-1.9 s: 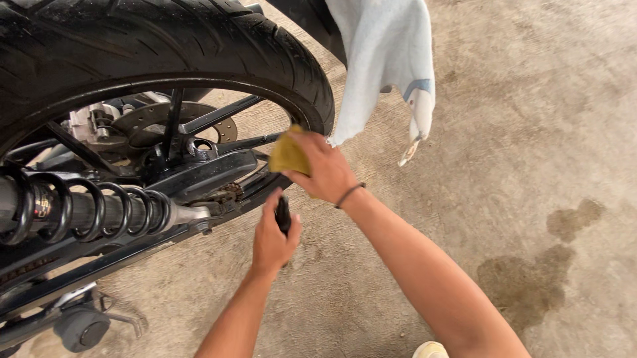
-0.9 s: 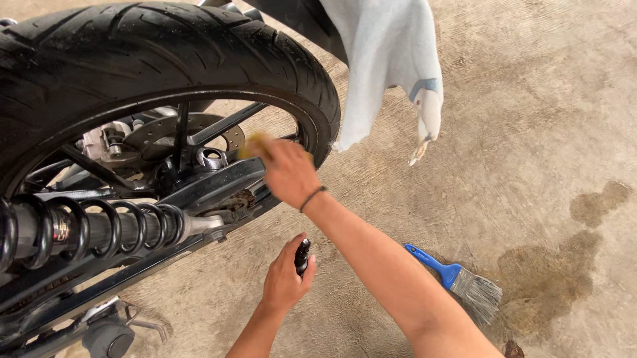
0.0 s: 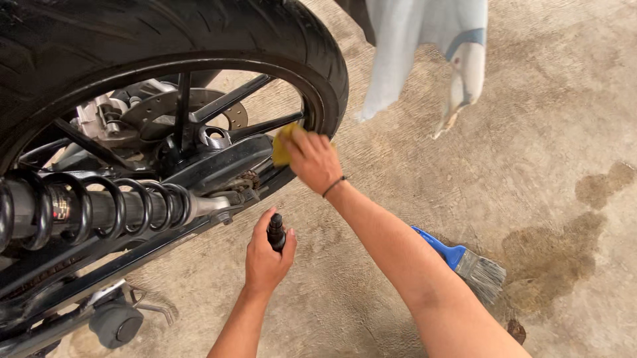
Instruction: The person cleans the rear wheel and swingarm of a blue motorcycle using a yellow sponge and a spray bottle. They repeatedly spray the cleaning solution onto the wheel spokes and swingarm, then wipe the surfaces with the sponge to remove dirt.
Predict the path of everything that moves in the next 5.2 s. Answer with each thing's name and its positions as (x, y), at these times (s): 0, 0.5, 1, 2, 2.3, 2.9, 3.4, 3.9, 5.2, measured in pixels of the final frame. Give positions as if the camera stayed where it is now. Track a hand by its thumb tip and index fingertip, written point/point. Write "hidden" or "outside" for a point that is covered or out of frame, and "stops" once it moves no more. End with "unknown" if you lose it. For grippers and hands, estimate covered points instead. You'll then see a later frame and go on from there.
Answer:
yellow sponge: (286, 144) (301, 141) (305, 143) (310, 225) (317, 200) (328, 190) (324, 190) (293, 114) (303, 144)
small black spray bottle: (277, 234) (276, 232) (271, 233) (271, 233) (279, 215) (279, 208) (275, 208) (273, 208) (282, 230)
left hand: (292, 232)/(271, 210) (291, 231)/(271, 207) (287, 230)/(267, 207) (285, 231)/(266, 208) (290, 213)/(276, 189) (290, 210)/(275, 181) (284, 211)/(272, 181) (283, 210)/(270, 181) (291, 231)/(285, 200)
right hand: (297, 154)/(286, 136) (309, 154)/(298, 139) (313, 156)/(304, 142) (310, 224)/(305, 223) (310, 182)/(302, 178) (326, 168)/(315, 177) (323, 166)/(312, 183) (317, 124)/(292, 109) (312, 148)/(301, 136)

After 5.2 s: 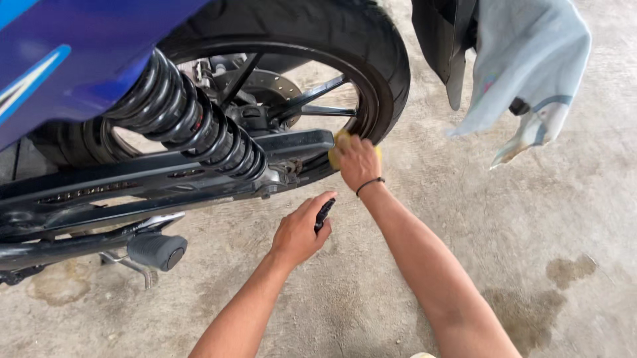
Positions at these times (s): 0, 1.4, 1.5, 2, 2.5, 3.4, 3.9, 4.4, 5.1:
yellow sponge: (341, 151) (338, 143) (324, 174) (334, 130) (344, 145) (347, 130) (334, 165) (324, 176) (309, 191)
small black spray bottle: (322, 216) (329, 214) (328, 213) (330, 199) (330, 203) (330, 204) (325, 220) (325, 212) (326, 219)
black motorcycle rear wheel: (254, 114) (262, 122) (262, 124) (257, 116) (252, 119) (254, 121) stops
left hand: (329, 219)/(333, 190) (340, 220)/(336, 190) (340, 219)/(334, 189) (341, 205)/(336, 174) (341, 208)/(337, 176) (342, 209)/(337, 177) (334, 226)/(331, 197) (335, 218)/(332, 189) (336, 225)/(335, 196)
right hand: (349, 157)/(341, 144) (331, 167)/(330, 160) (329, 176)/(329, 169) (337, 143)/(342, 118) (344, 164)/(341, 150) (353, 153)/(349, 132) (337, 176)/(336, 170) (323, 172)/(322, 170) (310, 198)/(305, 190)

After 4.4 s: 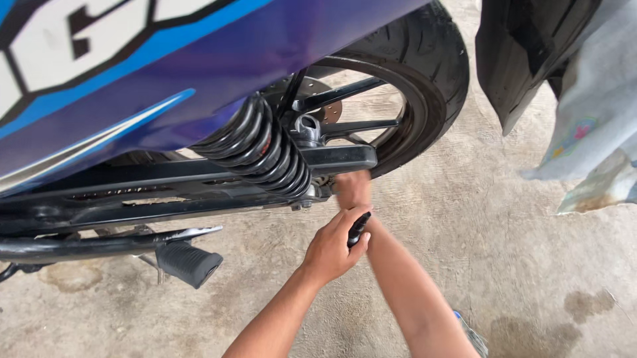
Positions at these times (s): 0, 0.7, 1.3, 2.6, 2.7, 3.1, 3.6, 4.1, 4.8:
yellow sponge: (343, 185) (327, 198) (323, 202) (338, 187) (345, 182) (337, 209) (313, 212) (333, 199) (376, 214)
small black spray bottle: (356, 229) (358, 237) (368, 236) (364, 241) (362, 240) (363, 241) (366, 240) (360, 239) (358, 218)
left hand: (367, 235)/(366, 206) (368, 243)/(369, 213) (377, 244)/(380, 213) (374, 245)/(378, 216) (371, 245)/(374, 217) (373, 246)/(377, 218) (377, 245)/(380, 216) (371, 247)/(374, 215) (365, 224)/(363, 191)
right hand: (343, 181)/(342, 179) (327, 206)/(323, 197) (336, 203)/(326, 192) (337, 205)/(325, 199) (338, 187)/(334, 178) (342, 220)/(336, 215) (333, 201)/(326, 189) (342, 205)/(337, 195) (380, 207)/(363, 197)

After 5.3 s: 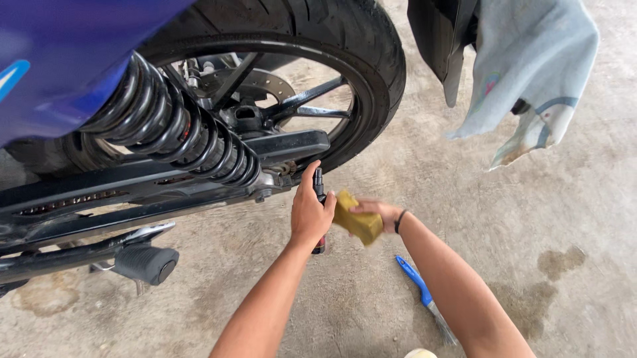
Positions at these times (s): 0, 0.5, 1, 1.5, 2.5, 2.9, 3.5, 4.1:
yellow sponge: (356, 218) (386, 241) (339, 143) (336, 146) (380, 185) (356, 153) (306, 134) (345, 155)
small black spray bottle: (318, 204) (328, 188) (310, 206) (301, 218) (321, 227) (314, 221) (312, 217) (319, 230)
left hand: (332, 192)/(316, 161) (334, 166)/(318, 155) (320, 203)/(305, 176) (311, 216)/(300, 189) (328, 231)/(326, 202) (322, 227)/(316, 198) (322, 220)/(312, 189) (327, 234)/(324, 204)
right hand: (352, 209)/(344, 205) (380, 235)/(372, 231) (346, 160)/(335, 136) (335, 174)/(329, 159) (351, 192)/(354, 184) (329, 149)/(333, 136) (309, 149)/(307, 126) (322, 171)/(310, 158)

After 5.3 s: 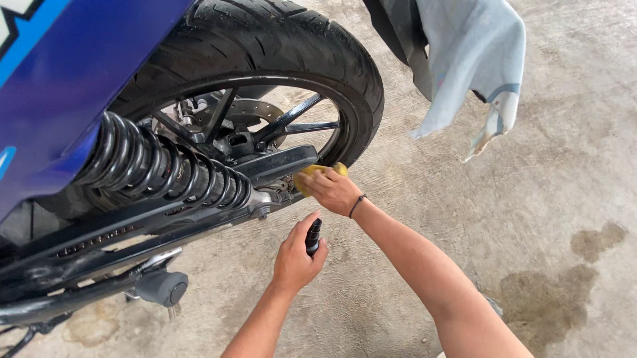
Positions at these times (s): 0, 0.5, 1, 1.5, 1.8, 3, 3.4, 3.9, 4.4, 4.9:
yellow sponge: (315, 176) (312, 171) (310, 198) (330, 158) (330, 146) (307, 173) (301, 205) (296, 211) (339, 212) (376, 239)
small black spray bottle: (313, 238) (312, 236) (308, 235) (306, 231) (303, 231) (308, 237) (309, 241) (302, 239) (292, 220) (325, 194)
black motorcycle rear wheel: (240, 143) (240, 143) (242, 141) (241, 142) (241, 144) (229, 148) stops
left hand: (324, 239)/(316, 210) (323, 238)/(315, 210) (318, 238)/(311, 208) (317, 234)/(307, 206) (315, 232)/(303, 204) (317, 238)/(310, 209) (319, 244)/(313, 215) (311, 242)/(306, 212) (300, 220)/(294, 192) (331, 176)/(311, 159)
right hand: (317, 190)/(301, 178) (324, 190)/(317, 166) (322, 205)/(308, 187) (336, 175)/(332, 164) (325, 170)/(323, 157) (317, 184)/(312, 166) (308, 213)/(301, 199) (307, 211)/(304, 199) (341, 198)/(329, 207) (365, 235)/(360, 221)

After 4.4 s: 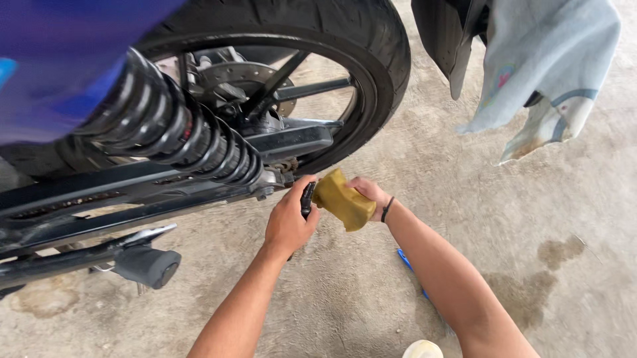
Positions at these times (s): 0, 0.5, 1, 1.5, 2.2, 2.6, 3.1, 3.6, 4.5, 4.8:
yellow sponge: (343, 200) (378, 232) (378, 197) (353, 147) (337, 163) (329, 159) (319, 152) (305, 171) (310, 115) (340, 126)
small black spray bottle: (307, 204) (335, 181) (326, 176) (296, 210) (288, 212) (286, 214) (286, 214) (305, 219) (315, 223) (319, 226)
left hand: (314, 205)/(312, 174) (344, 162)/(325, 141) (337, 163)/(321, 145) (303, 212)/(295, 185) (299, 209)/(288, 180) (297, 209)/(286, 184) (295, 215)/(287, 183) (311, 223)/(308, 190) (321, 229)/(321, 197) (322, 233)/(326, 202)
right hand: (349, 186)/(333, 194) (368, 227)/(361, 212) (378, 208)/(372, 178) (322, 147)/(324, 135) (322, 173)/(320, 162) (333, 173)/(322, 159) (328, 161)/(324, 147) (311, 151)/(314, 147) (317, 143)/(315, 120) (342, 142)/(343, 118)

